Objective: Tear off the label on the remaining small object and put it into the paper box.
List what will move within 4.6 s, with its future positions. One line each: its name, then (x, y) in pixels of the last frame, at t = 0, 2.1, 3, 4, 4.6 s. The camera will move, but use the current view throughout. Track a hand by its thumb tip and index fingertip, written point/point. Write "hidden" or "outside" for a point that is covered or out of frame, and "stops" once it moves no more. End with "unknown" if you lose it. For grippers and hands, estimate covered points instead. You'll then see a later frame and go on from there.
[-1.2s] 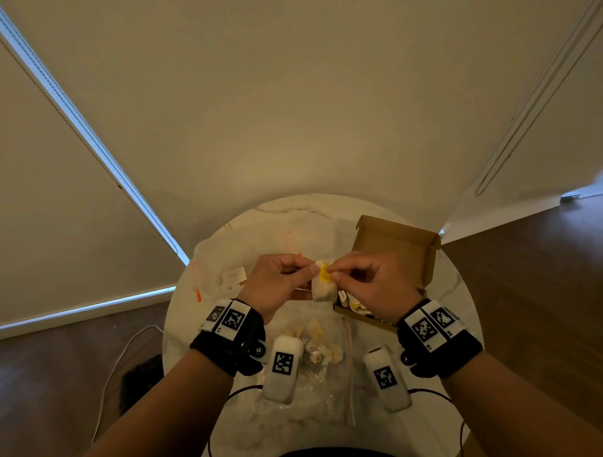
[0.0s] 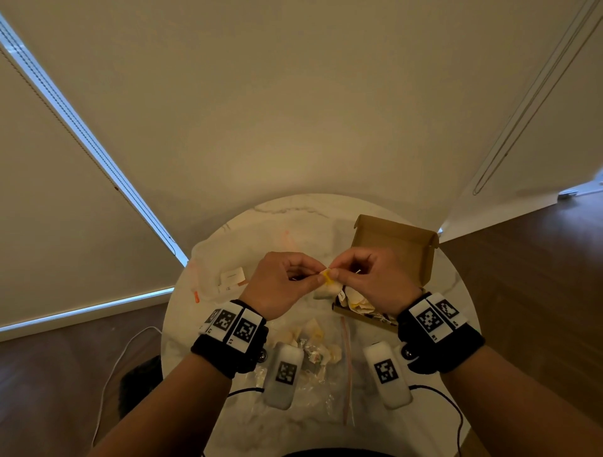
clear plastic zip bag: (315, 369) (291, 366) (305, 386) stops
tea bag with yellow label: hidden hidden (328, 281) (305, 285) (298, 295)
left hand: (322, 276)/(323, 271) (249, 378)/(248, 372) (326, 334)/(325, 297) (305, 276)/(322, 275) (297, 276)/(313, 276)
right hand: (330, 271)/(330, 269) (332, 364)/(328, 349) (334, 289)/(327, 277) (297, 286)/(290, 277) (305, 287)/(294, 274)

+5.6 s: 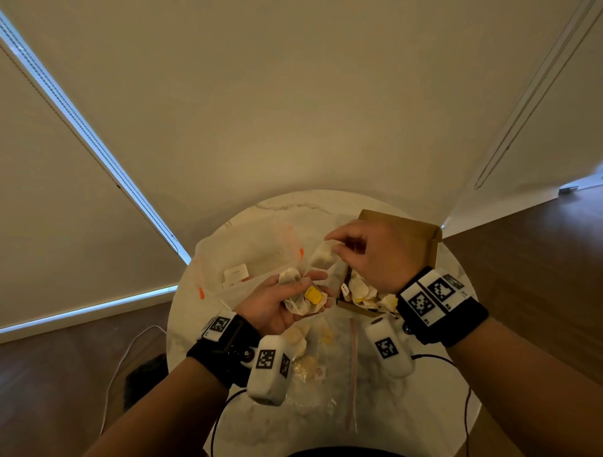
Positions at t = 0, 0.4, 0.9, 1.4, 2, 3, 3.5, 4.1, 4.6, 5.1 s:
tea bag with yellow label: (325, 256) (337, 262) (332, 273) (313, 274) (325, 251) (324, 234) (324, 230) (332, 275) (331, 272) (335, 264)
tea bag with yellow label: (292, 285) (281, 270) (292, 271) (281, 265) (270, 264) (279, 227) (279, 224) (292, 251) (292, 248) (288, 251)
left hand: (310, 279)/(325, 275) (305, 280)/(312, 263) (314, 285)/(327, 267) (304, 269)/(315, 258) (291, 265)/(303, 259) (311, 224)/(307, 231) (309, 221)/(305, 228) (321, 263)/(315, 270) (321, 261)/(313, 267) (320, 251)/(316, 262)
right hand: (333, 245)/(326, 241) (341, 256)/(334, 247) (332, 264)/(341, 248) (314, 287)/(310, 280) (339, 237)/(337, 235) (324, 288)/(315, 291) (328, 292)/(329, 288) (348, 248)/(342, 249) (337, 254)/(329, 249) (344, 256)/(341, 249)

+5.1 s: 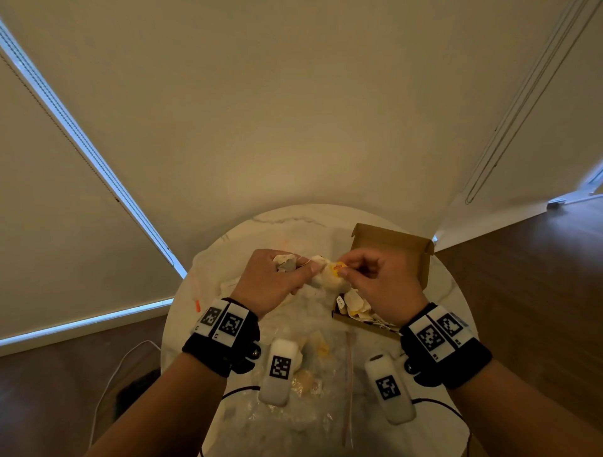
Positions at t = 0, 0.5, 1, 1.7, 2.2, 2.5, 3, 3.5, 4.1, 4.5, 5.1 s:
tea bag with yellow label: (331, 275) (329, 273) (388, 263) (385, 291) hidden hidden hidden hidden hidden hidden hidden
tea bag with yellow label: (285, 263) (283, 262) (287, 269) (293, 283) (291, 268) (286, 273) (291, 280) (305, 277) (313, 270) (303, 277) (300, 262)
white tea bag: hidden hidden hidden hidden (312, 272) (318, 281) (325, 268) (351, 273) hidden hidden hidden
left hand: (315, 263)/(312, 274) (308, 254)/(314, 266) (306, 263)/(312, 277) (302, 273)/(307, 268) (305, 281)/(316, 265) (305, 278)/(313, 269) (293, 264)/(300, 262) (314, 275)/(311, 267) (310, 263)/(314, 257) (300, 274)/(300, 267) (298, 257)/(298, 247)
right hand: (339, 268)/(337, 261) (335, 261)/(331, 251) (392, 253)/(386, 247) (386, 307)/(380, 300) (311, 281)/(319, 276) (325, 268)/(326, 268) (334, 259)/(330, 256) (354, 268)/(337, 274) (314, 286)/(309, 282) (333, 261)/(329, 265) (313, 291)/(309, 295)

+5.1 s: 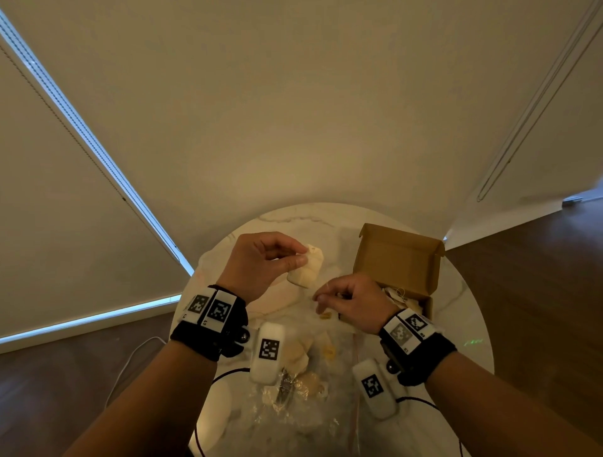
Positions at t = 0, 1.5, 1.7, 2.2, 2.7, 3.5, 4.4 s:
tea bag with yellow label: (306, 267) (312, 249) (312, 248) (317, 248) (328, 290) (329, 289) (314, 291)
left hand: (304, 262)/(304, 252) (306, 246)/(309, 234) (306, 246)/(309, 234) (311, 250)/(312, 234) (323, 293)/(325, 277) (323, 290)/(323, 277) (318, 282)/(316, 276)
right hand: (319, 296)/(315, 300) (334, 311)/(317, 309) (327, 309)/(327, 308) (323, 311)/(322, 311) (339, 270)/(333, 272) (336, 277)/(330, 272) (339, 294)/(338, 282)

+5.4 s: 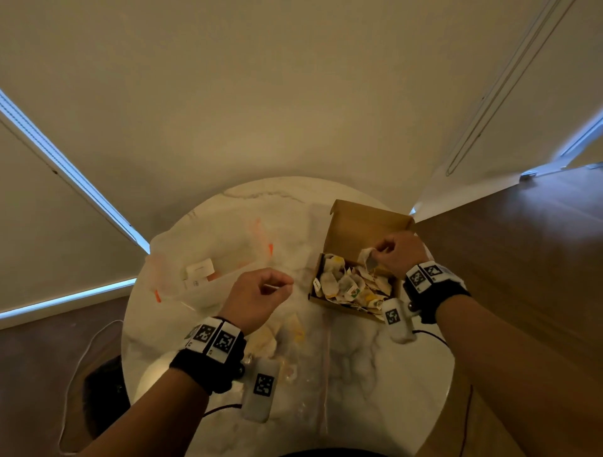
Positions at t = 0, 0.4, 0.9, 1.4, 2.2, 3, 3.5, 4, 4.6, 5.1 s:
clear plastic zip bag: (292, 369) (292, 369) (292, 369) (282, 358) (250, 341) (250, 333) (261, 337) (286, 372) stops
tea bag with yellow label: (368, 258) (375, 283) (378, 271) (378, 271) (378, 271) (378, 271) (378, 271) hidden hidden hidden
white tea bag: (374, 263) (376, 287) (376, 289) (376, 289) (376, 289) (376, 289) (376, 289) hidden hidden hidden
tea bag with yellow label: hidden hidden hidden hidden hidden (292, 339) (301, 331) (305, 286) (292, 291) (293, 278)
tea bag with yellow label: hidden hidden hidden hidden hidden hidden hidden (309, 311) (301, 310) (292, 306)
left hand: (289, 286)/(293, 285) (247, 309)/(251, 307) (233, 399)/(235, 386) (226, 349)/(241, 343) (291, 365)/(292, 358) (281, 336)/(290, 331) (268, 332)/(273, 324) (311, 332)/(311, 291) (297, 292)/(304, 285) (275, 282)/(298, 279)
right hand: (372, 251)/(374, 252) (374, 283)/(373, 279) (326, 351)/(329, 362) (326, 334)/(326, 340) (302, 335)/(302, 342) (297, 338)/(294, 322) (313, 331)/(310, 328) (318, 291)/(319, 285) (307, 287)/(307, 280) (311, 264)/(314, 263)

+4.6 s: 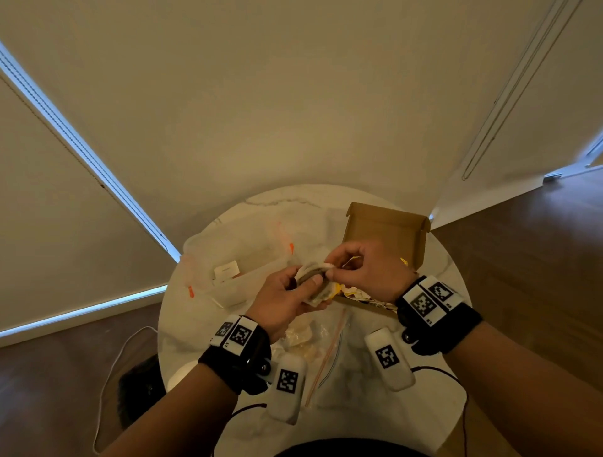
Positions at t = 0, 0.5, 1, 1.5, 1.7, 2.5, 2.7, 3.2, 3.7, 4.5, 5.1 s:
tea bag with yellow label: (314, 277) (315, 264) (317, 247) (313, 281) (313, 282) (316, 273) (321, 271) (329, 250) (348, 233) (357, 230) (345, 248)
tea bag with yellow label: (322, 294) (314, 291) (313, 288) (306, 297) (306, 297) (312, 298) (312, 296) (316, 290) (314, 291) (296, 291) (296, 273)
left hand: (318, 278)/(325, 272) (299, 268)/(319, 267) (304, 272)/(321, 278) (306, 275)/(324, 272) (305, 276)/(325, 274) (318, 286)/(327, 285) (318, 290)/(327, 284) (322, 291)/(323, 284) (315, 298)/(319, 275) (304, 264)/(298, 280) (321, 282)/(317, 272)
right hand: (328, 273)/(327, 266) (331, 251)/(333, 250) (331, 246)/(326, 239) (320, 305)/(310, 284) (323, 303)/(312, 284) (329, 271)/(323, 267) (327, 265)/(320, 261) (341, 241)/(340, 240) (358, 226)/(358, 225) (367, 221)/(367, 220) (352, 240)/(352, 238)

